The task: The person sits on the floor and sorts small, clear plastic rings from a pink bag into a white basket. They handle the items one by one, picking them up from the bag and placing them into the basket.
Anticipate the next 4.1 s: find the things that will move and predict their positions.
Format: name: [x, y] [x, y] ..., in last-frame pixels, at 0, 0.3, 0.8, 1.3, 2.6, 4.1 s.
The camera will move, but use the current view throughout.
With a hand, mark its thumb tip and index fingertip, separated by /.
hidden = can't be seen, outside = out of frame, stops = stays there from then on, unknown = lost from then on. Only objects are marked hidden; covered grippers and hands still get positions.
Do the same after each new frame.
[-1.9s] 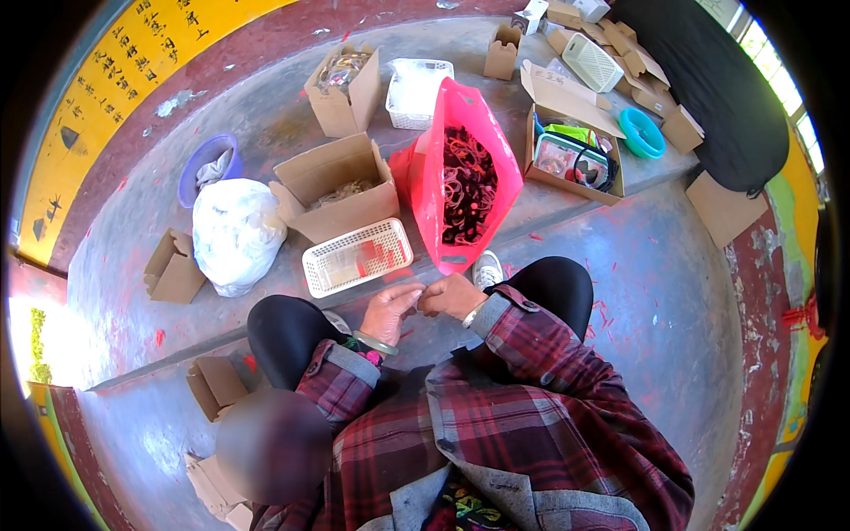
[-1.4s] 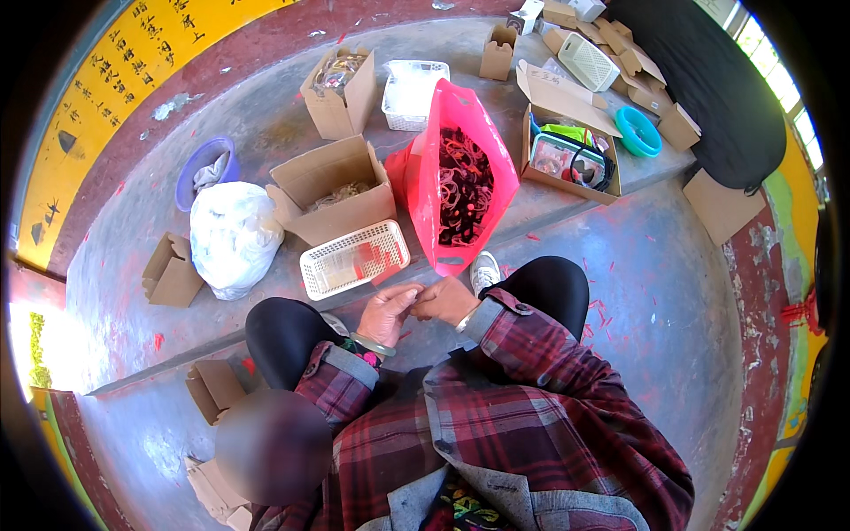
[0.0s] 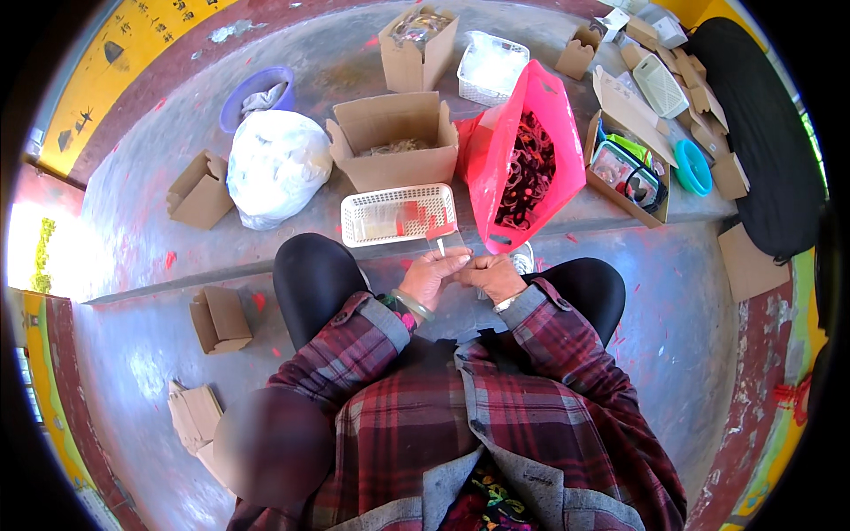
small clear plastic pouch with red strip: [449, 248] [457, 246] [456, 250] [460, 256] [459, 266] [448, 273]
left hand: [462, 258]/[469, 254] [457, 256]/[461, 254] [453, 253]/[457, 251] [458, 255]/[464, 252] [464, 271]/[457, 263] [453, 291]/[458, 261]
right hand: [460, 274]/[459, 278] [464, 269]/[468, 274] [467, 263]/[467, 258] [468, 263]/[473, 263] [470, 266]/[470, 256] [463, 288]/[458, 278]

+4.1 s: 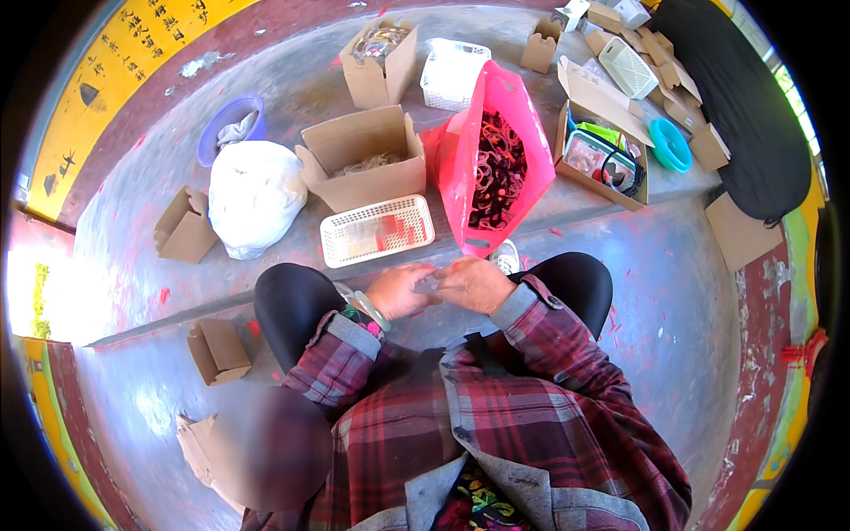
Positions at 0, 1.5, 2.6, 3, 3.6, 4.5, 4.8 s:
small clear plastic pouch with red strip: [428, 283] [422, 279] [419, 263] stops
left hand: [434, 300]/[437, 269] [428, 263]/[431, 265] [429, 267]/[433, 269] stops
right hand: [443, 296]/[438, 286] [463, 211]/[457, 206] [526, 158]/[524, 144] [526, 153]/[518, 145] [510, 201]/[511, 198] [511, 163]/[500, 150] [504, 156]/[492, 147]

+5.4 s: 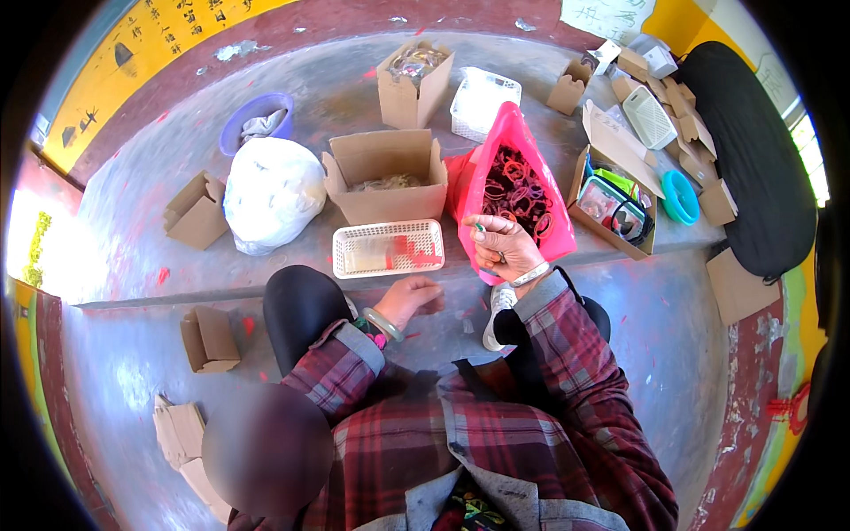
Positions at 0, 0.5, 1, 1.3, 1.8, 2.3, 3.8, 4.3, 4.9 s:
small clear plastic pouch with red strip: [428, 300] [427, 279] [424, 270] [419, 270] [421, 276] [425, 279] [416, 279] [419, 282] [422, 284]
bunch of beaded elastic hair ties: [486, 244] [477, 250] [479, 244] [480, 252] [467, 277] [463, 284] [451, 288] [447, 259] [464, 267]
left hand: [436, 288]/[439, 291] [436, 284]/[442, 288] [428, 273]/[441, 277] [427, 272]/[436, 276] [429, 274]/[436, 278] [437, 289]/[441, 292] [410, 267]/[413, 270] [415, 267]/[420, 270] [417, 270]/[423, 270]
right hand: [480, 232]/[470, 222] [480, 232]/[465, 226] [490, 221]/[474, 220] [478, 227]/[466, 226] [446, 269]/[439, 261] [443, 277]/[443, 266] [440, 276]/[431, 266] [454, 253]/[444, 247] [453, 251]/[440, 242]

